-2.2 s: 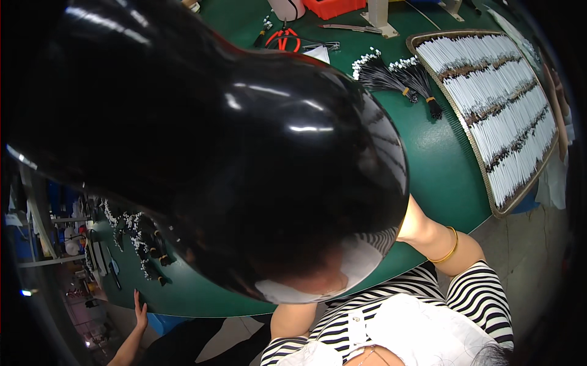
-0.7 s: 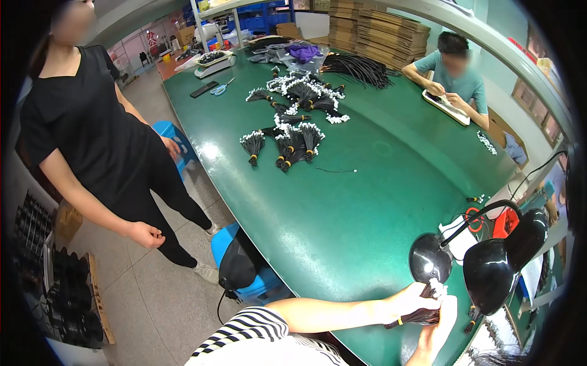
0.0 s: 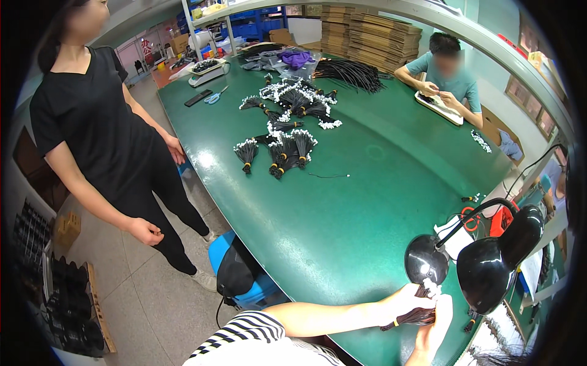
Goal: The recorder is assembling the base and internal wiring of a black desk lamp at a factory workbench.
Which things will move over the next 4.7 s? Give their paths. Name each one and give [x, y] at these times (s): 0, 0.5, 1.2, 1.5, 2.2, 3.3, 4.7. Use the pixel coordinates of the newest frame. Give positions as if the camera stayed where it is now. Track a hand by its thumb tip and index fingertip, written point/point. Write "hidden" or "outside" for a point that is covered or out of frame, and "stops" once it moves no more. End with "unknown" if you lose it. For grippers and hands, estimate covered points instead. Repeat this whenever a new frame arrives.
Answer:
left hand: [435, 301]/[434, 301] [435, 302]/[432, 303] [430, 301]/[430, 301] [435, 302]/[434, 302] [424, 305]/[423, 307] [426, 308]/[431, 305] [402, 306]/[415, 289]
right hand: [444, 302]/[439, 301] [444, 301]/[437, 303] [440, 300]/[434, 300] [445, 303]/[440, 300] [429, 307]/[430, 300] [436, 315]/[440, 304] [442, 309]/[444, 302]

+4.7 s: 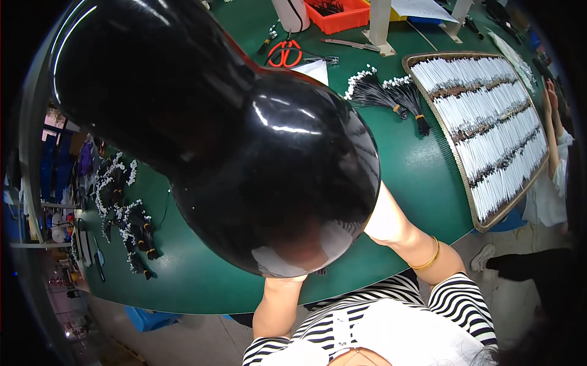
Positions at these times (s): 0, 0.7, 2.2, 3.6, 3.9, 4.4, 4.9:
left hand: [315, 221]/[305, 193] [311, 223]/[309, 204] [318, 226]/[311, 210] [311, 227]/[303, 209] [311, 225]/[310, 205] [314, 224]/[305, 196] [321, 221]/[311, 193]
right hand: [333, 207]/[325, 196] [339, 198]/[331, 190] [343, 200]/[322, 189] [339, 210]/[332, 198] [337, 208]/[334, 196] [338, 209]/[325, 193] [345, 204]/[331, 190]

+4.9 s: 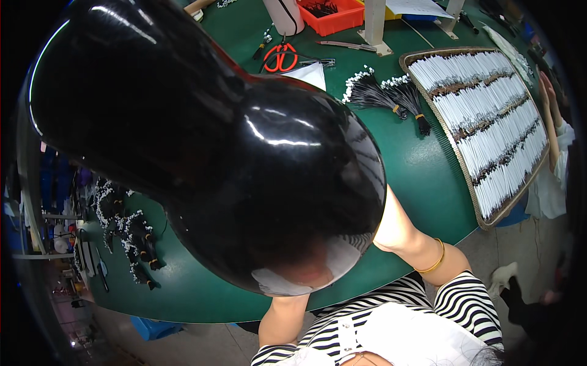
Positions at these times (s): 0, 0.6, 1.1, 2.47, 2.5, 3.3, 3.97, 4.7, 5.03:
left hand: [323, 229]/[312, 200] [326, 229]/[316, 201] [318, 228]/[310, 199] [317, 230]/[307, 215] [317, 230]/[307, 215] [317, 236]/[307, 211] [321, 231]/[310, 205] [318, 232]/[308, 214] [320, 233]/[309, 214]
right hand: [347, 213]/[332, 199] [339, 217]/[327, 203] [347, 216]/[330, 201] [338, 222]/[327, 213] [338, 222]/[326, 214] [340, 223]/[327, 208] [334, 223]/[323, 206] [344, 210]/[336, 194] [332, 226]/[324, 209]

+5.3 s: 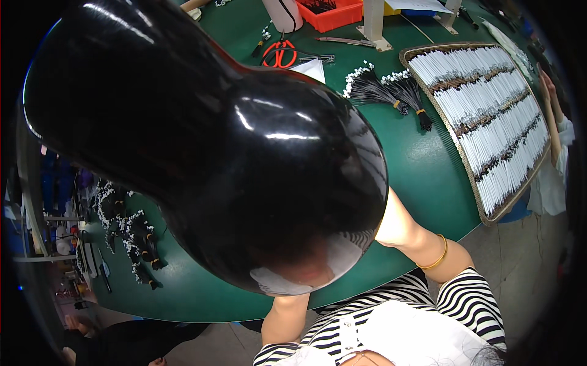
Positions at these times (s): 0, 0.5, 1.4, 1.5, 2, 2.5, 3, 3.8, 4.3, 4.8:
left hand: [322, 228]/[308, 205] [325, 229]/[311, 214] [316, 228]/[308, 210] [314, 229]/[308, 210] [320, 228]/[309, 208] [318, 226]/[311, 210] [316, 223]/[309, 202] [319, 228]/[307, 209] [324, 227]/[318, 208] [328, 236]/[318, 216]

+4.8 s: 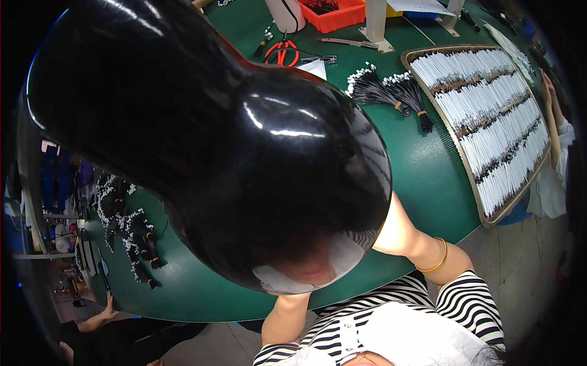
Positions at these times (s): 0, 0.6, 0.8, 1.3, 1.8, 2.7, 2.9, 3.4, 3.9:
banded bundle of black wires with white connectors: hidden hidden hidden hidden hidden [335, 200] [266, 239] hidden hidden
left hand: [328, 237]/[318, 216] [323, 230]/[310, 202] [331, 234]/[320, 210] [315, 233]/[314, 219] [325, 236]/[311, 213] [317, 225]/[322, 208] [244, 250]/[248, 234] [106, 311]/[99, 281] unknown
right hand: [338, 226]/[328, 203] [344, 218]/[333, 202] [337, 221]/[331, 203] [336, 215]/[331, 202] [339, 224]/[331, 198] [375, 150]/[359, 137] [371, 149]/[362, 129] [345, 172]/[346, 140] [327, 168]/[319, 167]

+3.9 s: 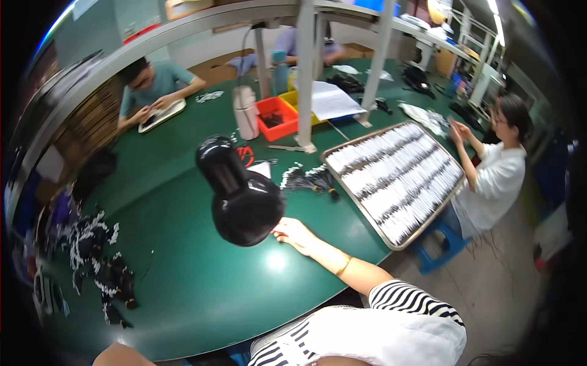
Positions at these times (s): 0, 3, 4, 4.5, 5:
banded bundle of black wires with white connectors: [301, 180] [301, 180] [301, 180] [301, 180] [282, 210]
right hand: [274, 228]/[269, 228] [477, 266]/[467, 249] [335, 310]/[336, 308] [335, 316]/[331, 310] [304, 216]/[302, 206]

